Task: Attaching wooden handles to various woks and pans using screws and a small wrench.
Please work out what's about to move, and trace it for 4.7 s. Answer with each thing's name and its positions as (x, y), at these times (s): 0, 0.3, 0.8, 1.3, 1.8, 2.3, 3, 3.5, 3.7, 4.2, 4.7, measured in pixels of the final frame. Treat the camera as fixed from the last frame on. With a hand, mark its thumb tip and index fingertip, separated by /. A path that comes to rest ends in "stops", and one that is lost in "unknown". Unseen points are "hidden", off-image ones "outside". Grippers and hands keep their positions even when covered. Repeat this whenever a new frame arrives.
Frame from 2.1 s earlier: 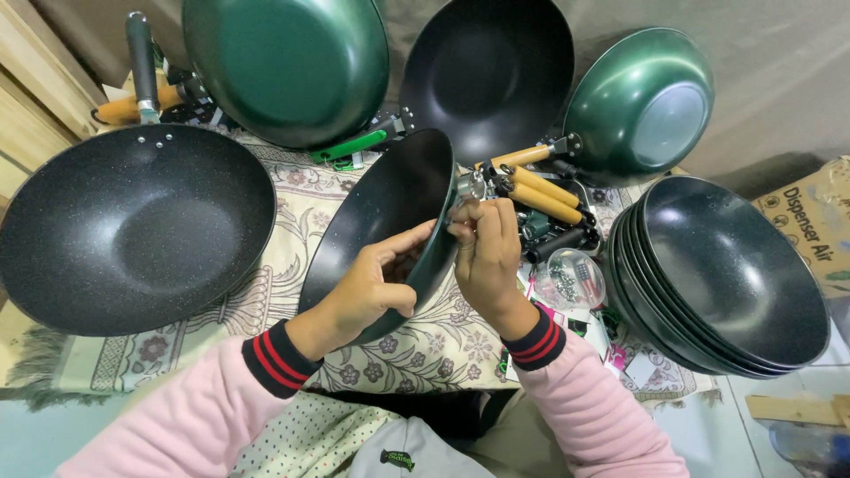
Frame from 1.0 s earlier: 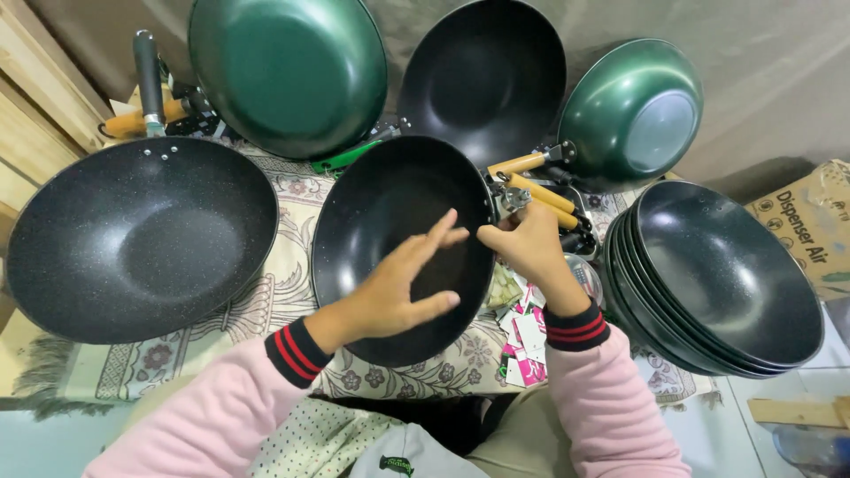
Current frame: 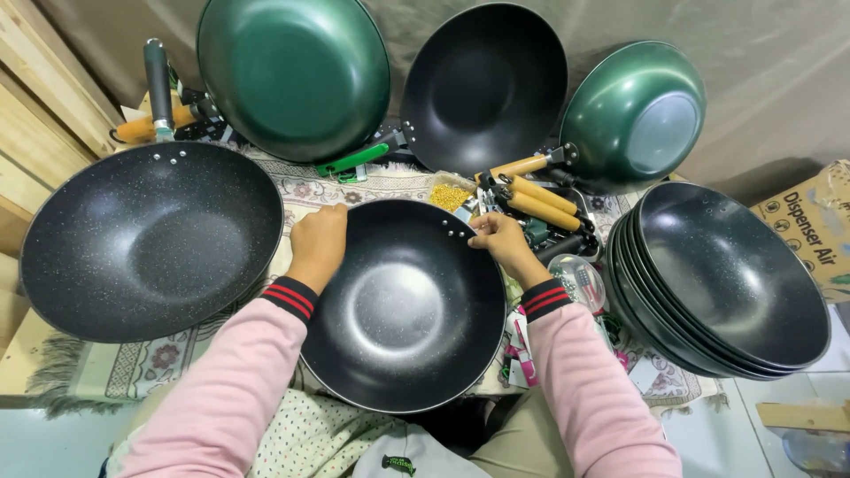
dark wok with green exterior and metal handle bracket: (401, 305) (403, 302) (409, 281) (405, 271) (406, 270) (409, 271) (420, 268) (432, 256) stops
left hand: (331, 220)/(336, 219) (320, 228)/(324, 224) (314, 236)/(316, 230) (311, 229)/(313, 227) (328, 241)/(320, 199) (330, 244)/(322, 198) (346, 245)/(323, 200) (396, 245)/(394, 207) (447, 248)/(452, 216) (498, 219)/(492, 214) (485, 209)/(487, 207)
right hand: (470, 245)/(471, 228) (479, 251)/(475, 230) (494, 246)/(491, 226) (490, 228)/(486, 213) (486, 227)/(477, 209) (484, 231)/(475, 208) (481, 232)/(476, 207) (517, 210)/(514, 192) (547, 208)/(546, 196) (552, 222)/(552, 206) (558, 218)/(560, 204)

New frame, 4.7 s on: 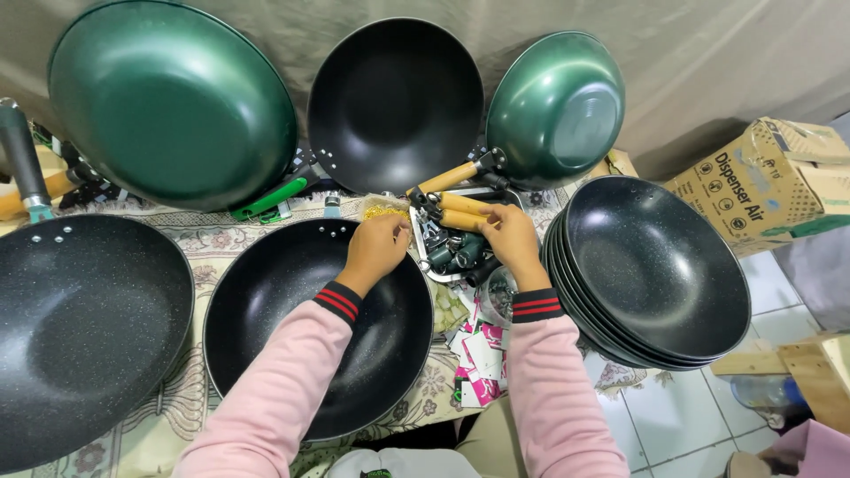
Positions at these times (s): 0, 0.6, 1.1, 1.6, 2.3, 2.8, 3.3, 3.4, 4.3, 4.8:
wooden pan handle with black ends: (466, 204) (466, 204) (466, 204) (466, 204) (466, 204) (466, 204) (470, 207) (472, 207) (487, 211) (486, 209)
wooden pan handle with black ends: (464, 220) (464, 220) (464, 220) (464, 220) (464, 220) (464, 220) (464, 220) (464, 220) (487, 227) (485, 226)
left hand: (403, 234)/(406, 231) (454, 274)/(452, 228) (443, 284)/(451, 247) (429, 276)/(435, 239) (421, 295)/(418, 284) (434, 321)/(433, 321) (450, 303)/(449, 306) (451, 278)/(450, 276) (468, 232)/(474, 204) (468, 233)/(470, 201)
right hand: (481, 229)/(480, 214) (512, 237)/(504, 206) (498, 247)/(490, 212) (491, 246)/(481, 215) (458, 262)/(458, 241) (462, 257)/(458, 242) (493, 214)/(493, 208) (500, 212)/(499, 206) (535, 191)/(530, 187) (535, 198)/(531, 194)

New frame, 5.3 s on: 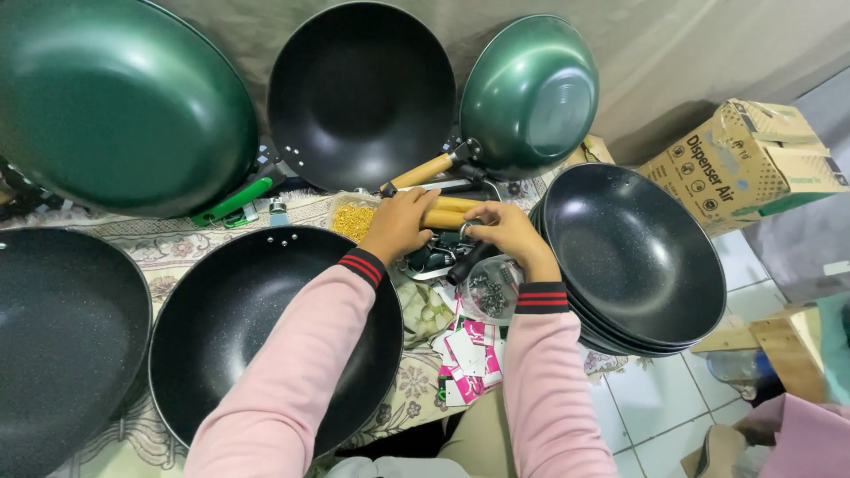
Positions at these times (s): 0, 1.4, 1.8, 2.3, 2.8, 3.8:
left hand: (430, 234)/(433, 195) (461, 307)/(458, 306) (477, 285)/(473, 272) (466, 283)/(470, 269) (459, 290)/(470, 269) (398, 296)/(421, 265)
right hand: (469, 233)/(468, 217) (491, 259)/(490, 260) (499, 251)/(497, 255) (495, 248)/(499, 244) (487, 259)/(499, 244) (407, 264)/(403, 244)

